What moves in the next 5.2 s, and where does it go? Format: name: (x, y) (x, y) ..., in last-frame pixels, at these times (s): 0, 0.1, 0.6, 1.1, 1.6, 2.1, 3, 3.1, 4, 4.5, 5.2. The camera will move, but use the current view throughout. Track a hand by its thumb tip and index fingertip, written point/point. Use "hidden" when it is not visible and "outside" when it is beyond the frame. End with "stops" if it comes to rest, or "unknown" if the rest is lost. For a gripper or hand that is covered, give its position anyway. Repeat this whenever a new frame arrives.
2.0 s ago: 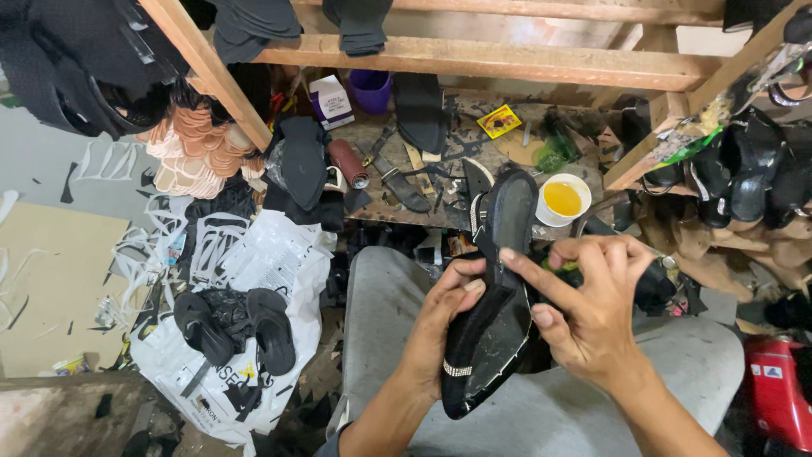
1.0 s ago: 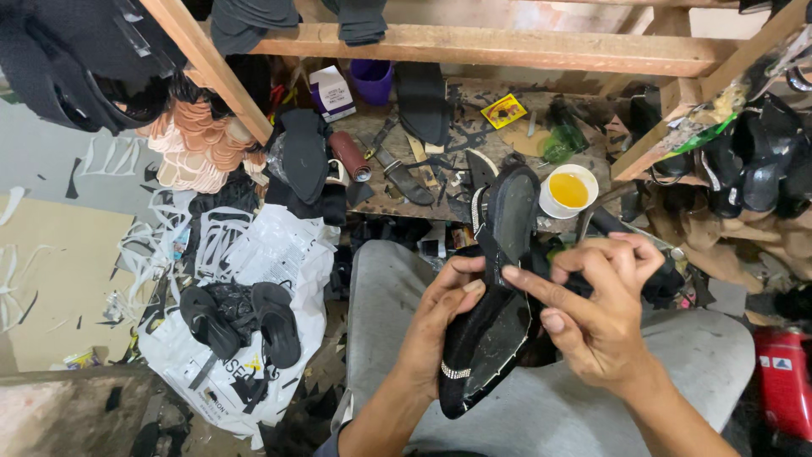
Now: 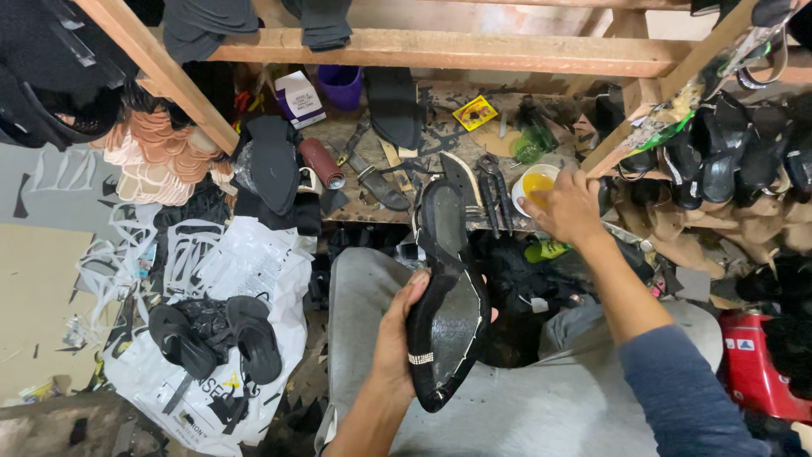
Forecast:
black pointed shoe with rhinestone strap: (447, 300) (446, 297) (473, 273) (469, 280) (467, 284) (464, 286) (453, 286) (450, 279) (476, 274) stops
left hand: (419, 278)/(448, 269) (422, 278)/(449, 267) (453, 264)/(474, 245) (451, 271)/(471, 259) (449, 268)/(474, 253) (443, 264)/(461, 258) (420, 259)/(458, 256) (418, 261)/(454, 256) (442, 248)/(468, 242) (444, 256)/(467, 241) (447, 254)/(469, 249)
right hand: (516, 204)/(527, 193) (521, 190)/(536, 191) (534, 303)/(490, 263) (514, 299)/(484, 256) (512, 314)/(480, 264) (500, 346)/(469, 291) (541, 215)/(531, 188) (533, 189)/(540, 163) (493, 325)/(467, 261) (497, 314)/(476, 254) (486, 353)/(465, 292)

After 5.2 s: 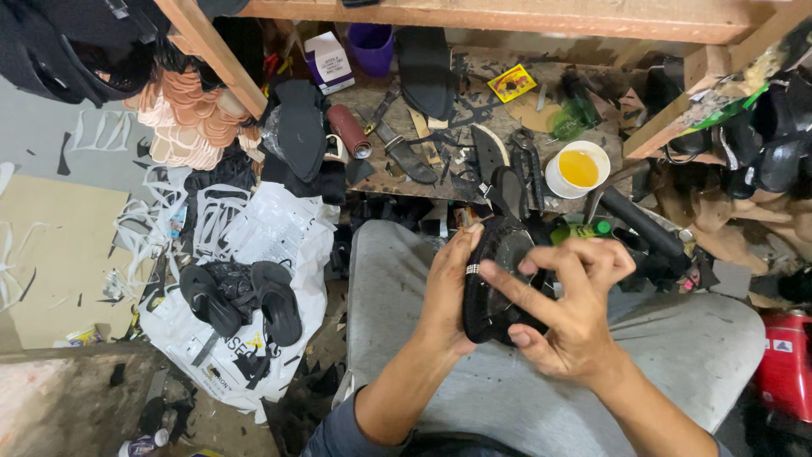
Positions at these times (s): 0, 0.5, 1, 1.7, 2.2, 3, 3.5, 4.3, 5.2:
black pointed shoe with rhinestone strap: (502, 255) (501, 257) (499, 259) (495, 265) (496, 230) (457, 243) (467, 224) (468, 234) (501, 240)
left hand: (473, 230)/(497, 226) (475, 226)/(494, 229) (477, 231)/(499, 230) (469, 237)/(494, 236) (472, 311)/(462, 210) (472, 294)/(398, 222) (477, 247)/(445, 204) (419, 235)/(448, 219) (482, 287)/(484, 214)
right hand: (509, 332)/(491, 270) (513, 345)/(491, 288) (519, 327)/(492, 280) (567, 284)/(551, 246) (589, 239)/(590, 199) (577, 191)/(586, 162) (592, 183)/(607, 152) (580, 168)/(583, 150) (552, 315)/(511, 240)

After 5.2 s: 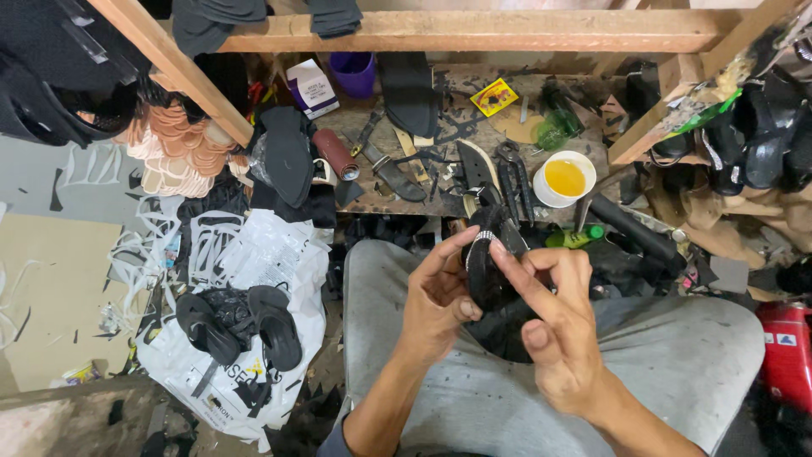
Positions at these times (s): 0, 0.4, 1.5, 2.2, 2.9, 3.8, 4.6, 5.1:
black pointed shoe with rhinestone strap: (491, 256) (488, 260) (493, 274) (495, 280) (501, 295) (465, 290) (491, 320) (485, 322)
left hand: (475, 307)/(474, 231) (470, 315)/(474, 236) (474, 316)/(480, 245) (471, 313)/(480, 247) (459, 291)/(489, 268) (429, 289)/(425, 238) (466, 321)/(467, 260) (466, 324)/(468, 261)
right hand: (544, 335)/(500, 258) (544, 332)/(501, 267) (560, 337)/(507, 290) (544, 332)/(504, 285) (506, 326)/(488, 290) (548, 179)/(560, 191) (529, 315)/(509, 239) (507, 310)/(506, 246)

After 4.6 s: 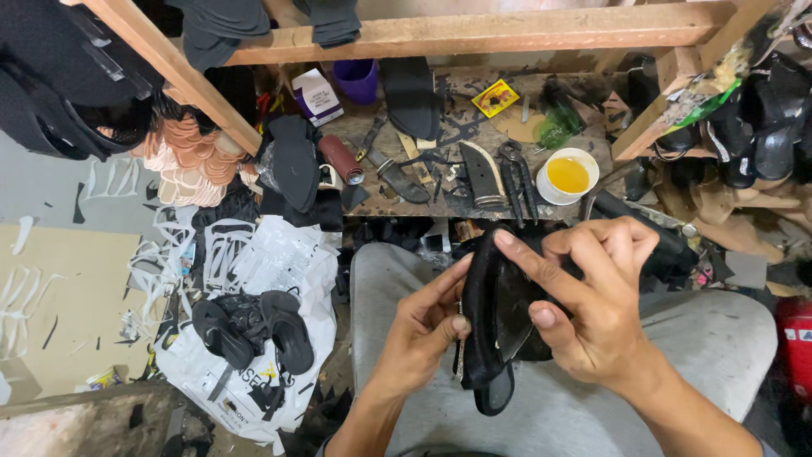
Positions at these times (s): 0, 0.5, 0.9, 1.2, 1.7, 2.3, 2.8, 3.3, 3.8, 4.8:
black pointed shoe with rhinestone strap: (495, 317) (489, 319) (492, 325) (493, 326) (483, 289) (461, 299) (483, 299) (483, 316) (482, 321) (481, 340)
left hand: (470, 318)/(470, 259) (469, 321)/(471, 259) (465, 320)/(468, 256) (470, 318)/(473, 252) (432, 276)/(468, 274) (424, 296)/(440, 279) (461, 301)/(465, 297) (459, 315)/(460, 314) (454, 310)/(460, 306) (453, 298)/(470, 301)
right hand: (528, 308)/(507, 235) (508, 305)/(505, 242) (510, 317)/(505, 260) (514, 319)/(505, 261) (490, 335)/(590, 218) (539, 185)/(569, 187) (524, 307)/(496, 228) (523, 297)/(506, 217) (530, 341)/(494, 267) (517, 359)/(493, 300)

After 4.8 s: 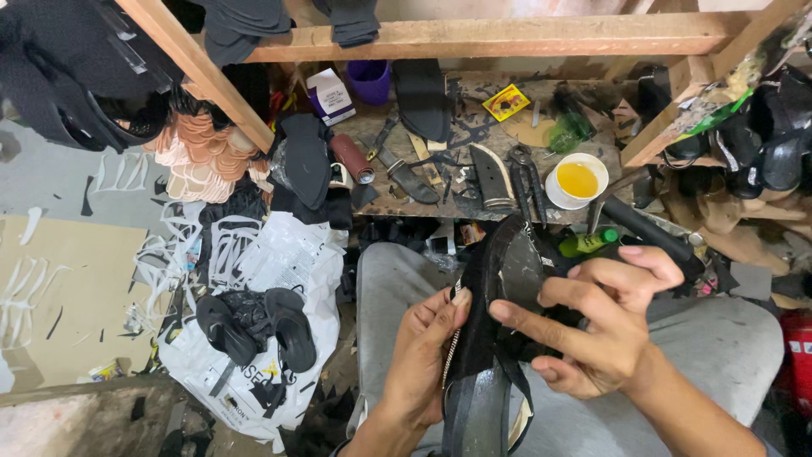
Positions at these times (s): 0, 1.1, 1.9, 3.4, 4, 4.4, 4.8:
black pointed shoe with rhinestone strap: (490, 339) (461, 274) (488, 331) (491, 331) (491, 307) (498, 324) (475, 294)
left hand: (462, 297)/(479, 300) (446, 270)/(452, 266) (468, 273)/(489, 267) (473, 274)/(496, 266) (469, 274)/(483, 276) (428, 279)/(494, 287) (471, 357)/(418, 250)
right hand: (528, 357)/(504, 298) (602, 236)/(571, 218) (516, 330)/(489, 268) (514, 376)/(486, 331) (553, 315)/(542, 259) (584, 270)/(568, 216) (567, 282)/(542, 249)

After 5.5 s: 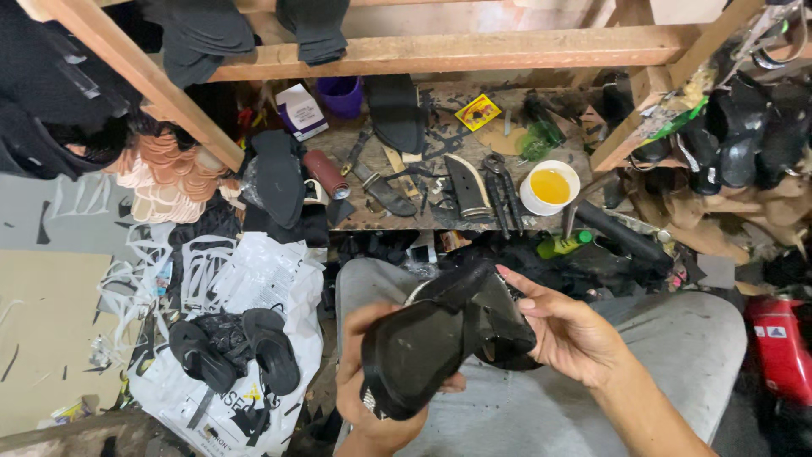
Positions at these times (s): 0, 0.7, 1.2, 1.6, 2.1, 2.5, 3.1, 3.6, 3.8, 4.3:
black pointed shoe with rhinestone strap: (447, 333) (432, 291) (466, 310) (462, 327) (466, 331) (468, 320) (474, 322) (465, 336) (444, 341) (449, 336)
left hand: (437, 355)/(410, 323) (439, 325)/(393, 310) (470, 347)/(462, 346) (467, 363)/(468, 372) (472, 364)/(477, 369) (466, 350)/(478, 352) (483, 351)/(472, 325) (441, 320)/(428, 284) (416, 296)/(413, 262) (424, 289)/(425, 262)
right hand: (525, 303)/(494, 270) (531, 188)/(549, 193) (555, 353)/(480, 290) (543, 359)/(485, 297) (541, 385)/(484, 317) (572, 372)/(483, 329) (561, 369)/(486, 322) (513, 183)/(527, 155) (517, 173)/(531, 162) (523, 181)/(544, 182)

